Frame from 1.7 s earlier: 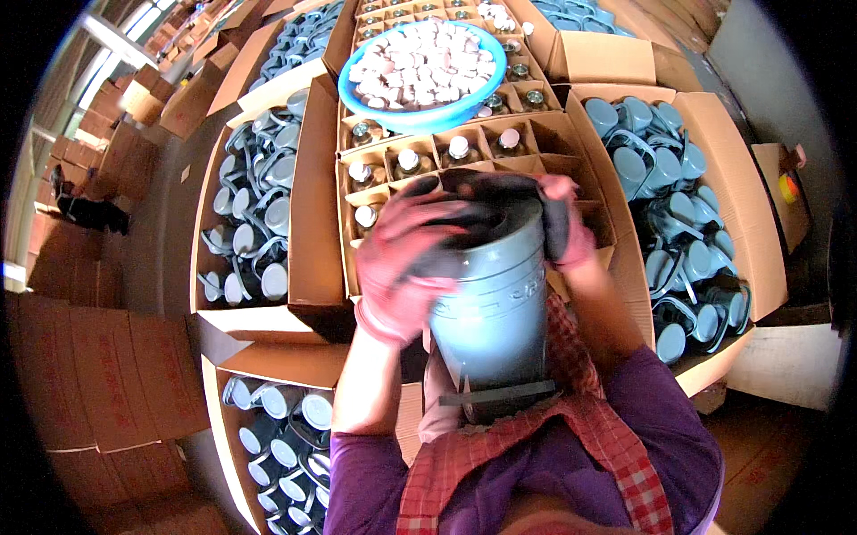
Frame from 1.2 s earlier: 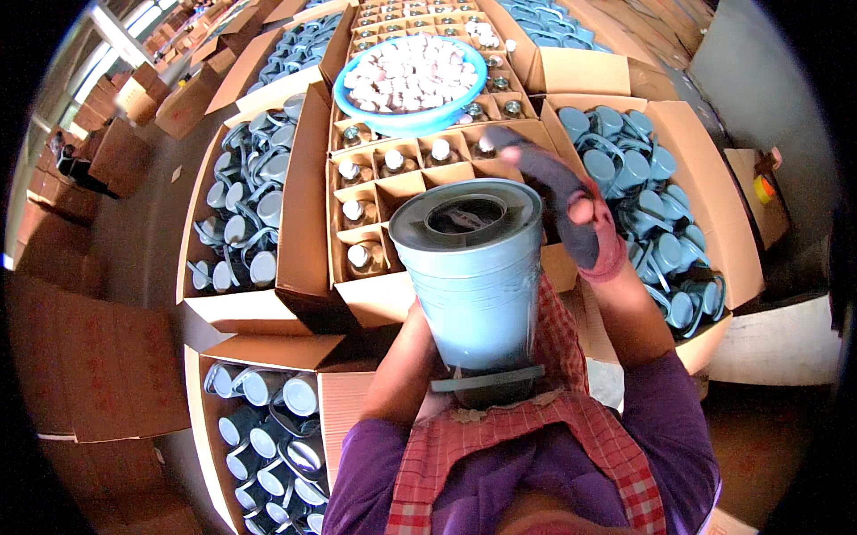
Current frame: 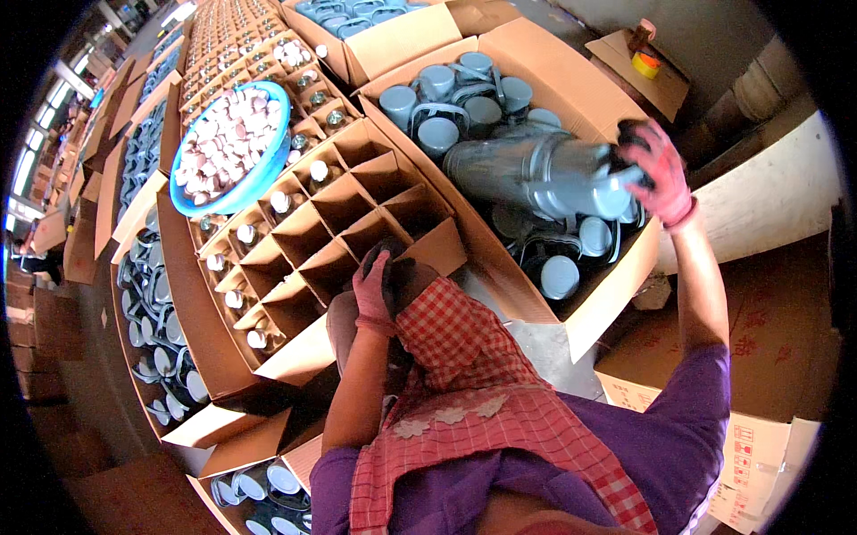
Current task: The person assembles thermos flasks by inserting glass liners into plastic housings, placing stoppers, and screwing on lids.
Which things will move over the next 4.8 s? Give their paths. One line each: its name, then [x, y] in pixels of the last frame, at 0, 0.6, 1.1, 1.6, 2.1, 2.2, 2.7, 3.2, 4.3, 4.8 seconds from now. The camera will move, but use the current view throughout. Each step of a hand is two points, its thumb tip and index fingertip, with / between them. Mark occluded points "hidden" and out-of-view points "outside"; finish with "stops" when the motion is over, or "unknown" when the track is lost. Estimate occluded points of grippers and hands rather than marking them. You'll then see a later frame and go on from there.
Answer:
blue plastic thermos housing: [538, 174] [484, 135] [441, 137] hidden hidden hidden hidden hidden hidden hidden
blue plastic thermos housing: hidden hidden [479, 110] [453, 85] [297, 270] [290, 292] [366, 332] [321, 354] [317, 344] [317, 344]
round blue thermos base cap: hidden hidden hidden hidden [166, 233] [175, 237] [287, 261] [259, 286] [213, 251] [237, 253]
silvery glass liner with stopper: [321, 175] [321, 175] [321, 175] [321, 175] [321, 175] [321, 175] [321, 175] [321, 175] [342, 182] [309, 171]
left hand: [380, 254]/[385, 247] [385, 258]/[382, 247] [384, 263]/[381, 249] [381, 251]/[384, 240] [259, 263]/[281, 228] [246, 283]/[264, 250] [343, 298]/[336, 278] [221, 361]/[216, 302] [210, 277]/[197, 266] [231, 271]/[246, 248]
right hand: [618, 183]/[620, 149] [496, 88]/[476, 83] [439, 136]/[435, 96] [474, 40]/[481, 19] [478, 302]/[450, 297] [456, 373]/[438, 343] [277, 281]/[285, 250] [285, 235]/[277, 238] [322, 172]/[330, 151] [303, 172]/[283, 133]

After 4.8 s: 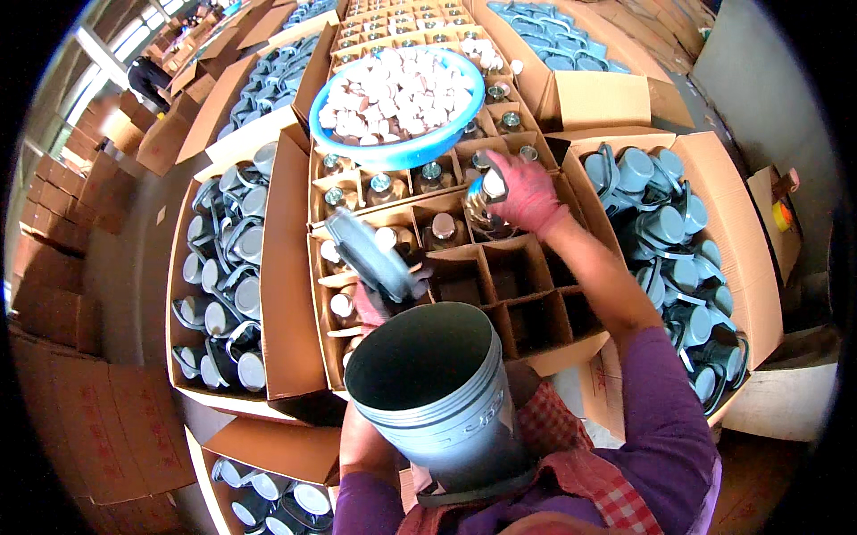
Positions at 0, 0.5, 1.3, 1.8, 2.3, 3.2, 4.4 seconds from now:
blue plastic thermos housing: [445, 408] [445, 408] [445, 408] [486, 443] [485, 436] [478, 426] [482, 461]
round blue thermos base cap: [370, 257] [270, 294] [330, 304] [474, 407] [471, 394] [469, 368] [479, 486]
silvery glass liner with stopper: [490, 205] [435, 214] [459, 380] hidden hidden hidden hidden
left hand: [356, 275]/[380, 254] [382, 250]/[450, 214] [298, 401]/[269, 318] [441, 502]/[416, 418] [455, 455]/[430, 415] [451, 408]/[448, 364] [369, 348]/[428, 340]
right hand: [486, 204]/[484, 151] [595, 70]/[548, 19] [503, 258]/[460, 250] [581, 409]/[529, 334] [523, 436]/[516, 350] [480, 309]/[473, 306] [544, 491]/[505, 467]

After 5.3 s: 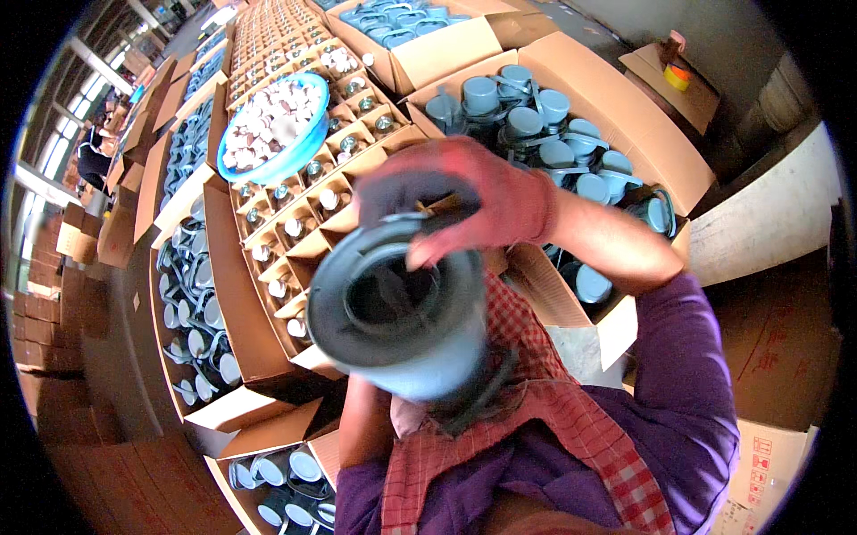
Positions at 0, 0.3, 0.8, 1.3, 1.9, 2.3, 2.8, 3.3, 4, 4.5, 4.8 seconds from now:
blue plastic thermos housing: [426, 350] [383, 312] [507, 125] [519, 110] [490, 125] hidden hidden hidden hidden hidden hidden
blue plastic thermos housing: [443, 112] [443, 112] [442, 109] [441, 107] [452, 75] [469, 196] [387, 315] [361, 326] stops
round blue thermos base cap: [395, 292] [298, 253] [401, 102] hidden hidden hidden hidden hidden hidden hidden hidden
round blue thermos base cap: hidden hidden hidden hidden hidden [441, 75] [310, 255] [299, 269] [264, 258] [219, 266] [202, 305]
silvery glass liner with stopper: [332, 202] [332, 202] [332, 202] [332, 202] [332, 202] [332, 202] [332, 202] [337, 205] [343, 208] [235, 210] [245, 190]
left hand: [363, 293]/[377, 278] [332, 313]/[352, 294] [459, 142]/[474, 142] [451, 91]/[423, 90] [434, 39]/[426, 36] [479, 345]/[497, 313] [278, 335]/[295, 303] [231, 285]/[253, 247] [226, 277]/[239, 260] [264, 231]/[284, 205] [219, 253]/[229, 222]
right hand: [425, 291]/[367, 217] [521, 355]/[492, 314] [620, 156]/[632, 141] [580, 70]/[570, 54] [508, 130]/[508, 119] [482, 74]/[473, 79] [301, 266]/[310, 242] [270, 233]/[240, 227] [345, 219]/[336, 192] [286, 252]/[227, 268] [234, 102]/[226, 75]

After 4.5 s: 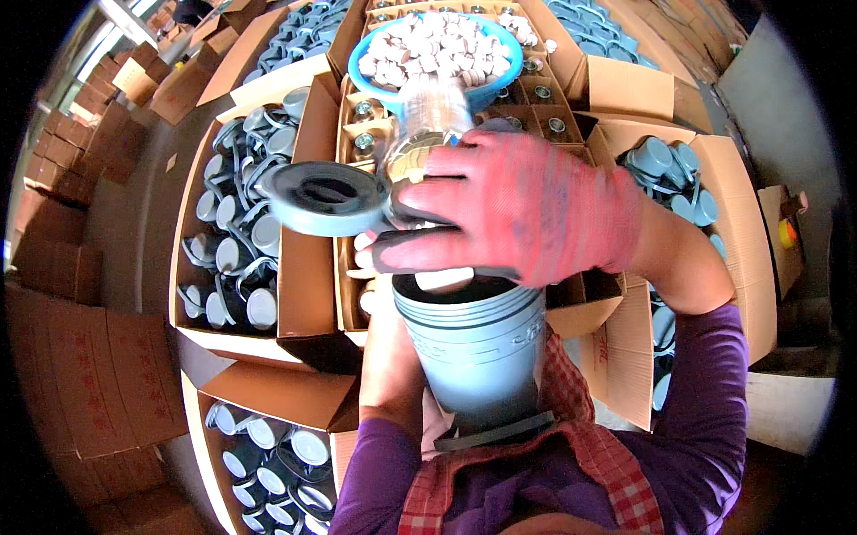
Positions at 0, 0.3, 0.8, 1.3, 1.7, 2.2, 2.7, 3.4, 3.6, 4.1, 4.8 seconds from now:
blue plastic thermos housing: [479, 358] [479, 358] [479, 358] [502, 366] [512, 365] [530, 374] [529, 386] [525, 383] [513, 365] [524, 367] [557, 407]
round blue thermos base cap: [325, 197] [289, 251] [354, 178] [507, 271] [514, 243] [548, 276] [549, 270] [549, 269] [512, 269] [544, 259] [595, 401]
silvery glass liner with stopper: [428, 154] [483, 147] [476, 286] hidden hidden hidden hidden hidden hidden hidden hidden
left hand: [413, 186]/[450, 166] [351, 192]/[381, 154] [331, 234]/[304, 194] [449, 318]/[458, 272] [453, 258]/[460, 243] [523, 330]/[526, 279] [566, 321]/[550, 246] [559, 327]/[541, 254] [480, 330]/[469, 262] [537, 342]/[545, 268] [578, 296]/[599, 286]
right hand: [480, 258]/[392, 245] [561, 22]/outside [496, 262]/[471, 238] [590, 245]/[538, 223] [557, 212]/[547, 209] [617, 259]/[571, 237] [597, 178]/[524, 153] [597, 204]/[516, 186] [631, 237]/[544, 190] [646, 276]/[571, 229] [636, 418]/[588, 389]

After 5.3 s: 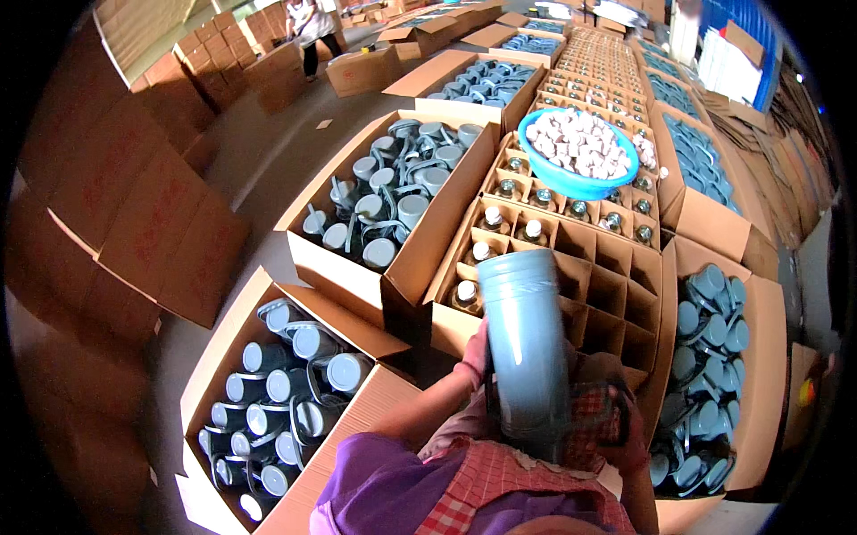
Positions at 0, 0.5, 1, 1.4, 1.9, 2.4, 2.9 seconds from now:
blue plastic thermos housing: [528, 350] [587, 332] [752, 337] [742, 293] [722, 263] [680, 270] [680, 270]
round blue thermos base cap: [516, 263] [571, 226] [738, 252] [710, 235] hidden hidden hidden
left hand: [495, 321]/[504, 316] [536, 281]/[557, 288] [724, 308]/[719, 281] [695, 329]/[689, 313] [694, 357]/[689, 341] [695, 362]/[694, 341] [704, 343]/[697, 335]
right hand: [586, 438]/[601, 397] [592, 449]/[617, 441] [763, 422]/[766, 426] [784, 341]/[788, 339] [741, 243]/[748, 231] [704, 307]/[706, 300] [739, 285]/[749, 276]

